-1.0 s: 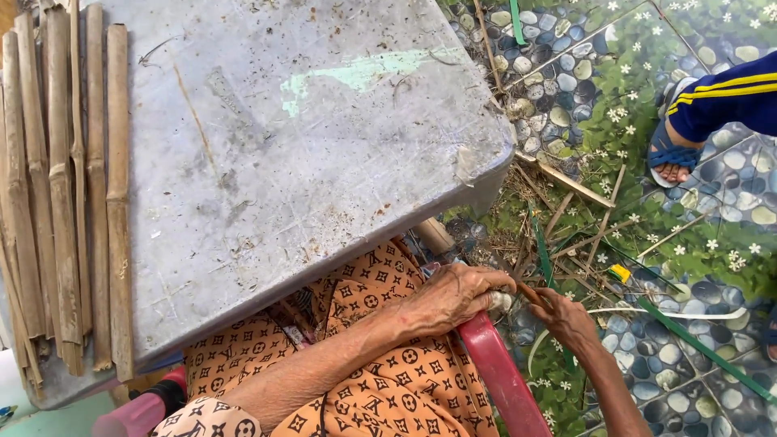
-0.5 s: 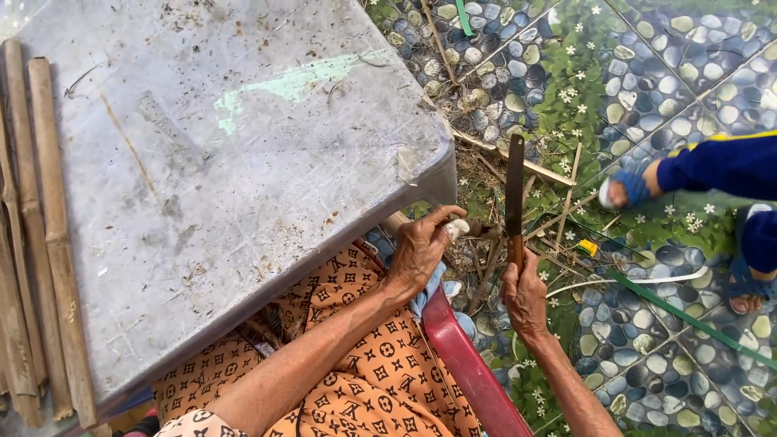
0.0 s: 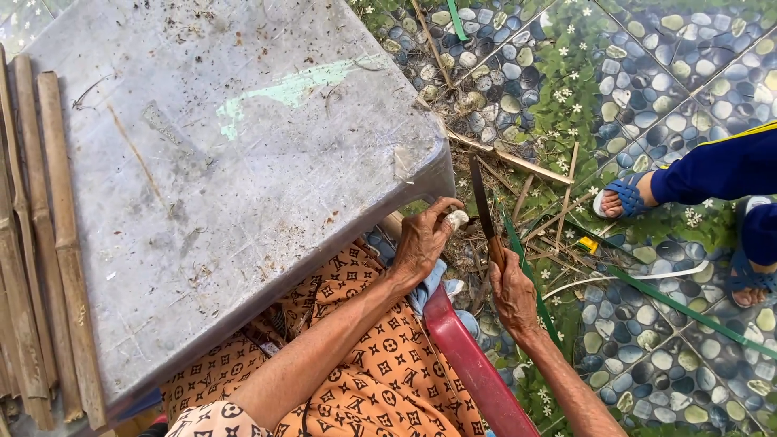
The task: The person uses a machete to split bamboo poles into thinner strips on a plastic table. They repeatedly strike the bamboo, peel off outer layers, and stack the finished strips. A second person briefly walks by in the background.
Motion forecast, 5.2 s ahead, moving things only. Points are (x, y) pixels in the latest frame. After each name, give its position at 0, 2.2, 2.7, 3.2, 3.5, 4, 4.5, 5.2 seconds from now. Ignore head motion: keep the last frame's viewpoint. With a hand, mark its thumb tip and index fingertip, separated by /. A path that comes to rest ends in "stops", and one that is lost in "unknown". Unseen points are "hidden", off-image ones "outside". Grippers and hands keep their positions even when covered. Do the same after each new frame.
machete with wooden handle: (484, 211) hidden hidden hidden hidden (470, 197) (492, 185) (490, 229)
left hand: (451, 222)/(459, 211) (472, 273)/(484, 269) (475, 276)/(486, 268) (479, 280)/(488, 265) (476, 276)/(484, 266) (474, 269)/(480, 267) (474, 239)/(479, 230) (467, 213)/(469, 199)

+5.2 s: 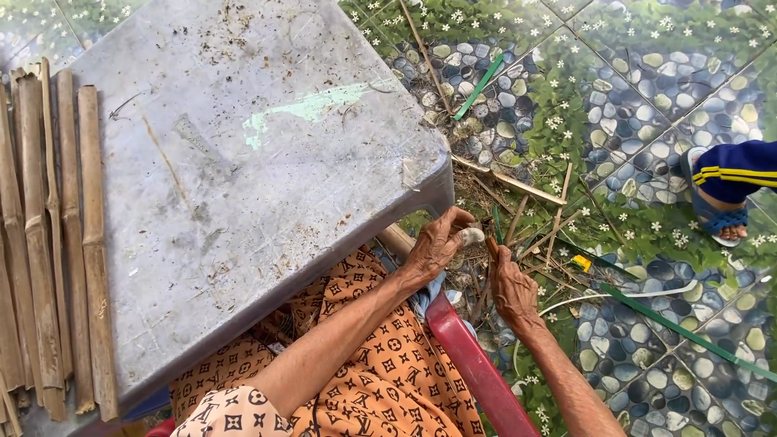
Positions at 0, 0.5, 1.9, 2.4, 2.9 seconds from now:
machete with wooden handle: (492, 243) (500, 189) (634, 191) hidden hidden
bamboo pole with a knobby node: hidden (481, 247) (505, 272) (297, 321) (238, 237)
left hand: (470, 225)/(472, 212) (473, 228)/(478, 223) (420, 258)/(435, 247) (80, 369)/(107, 342) (100, 351)/(115, 329)
right hand: (494, 268)/(497, 256) (506, 239)/(509, 238) (602, 231)/(594, 230) unknown

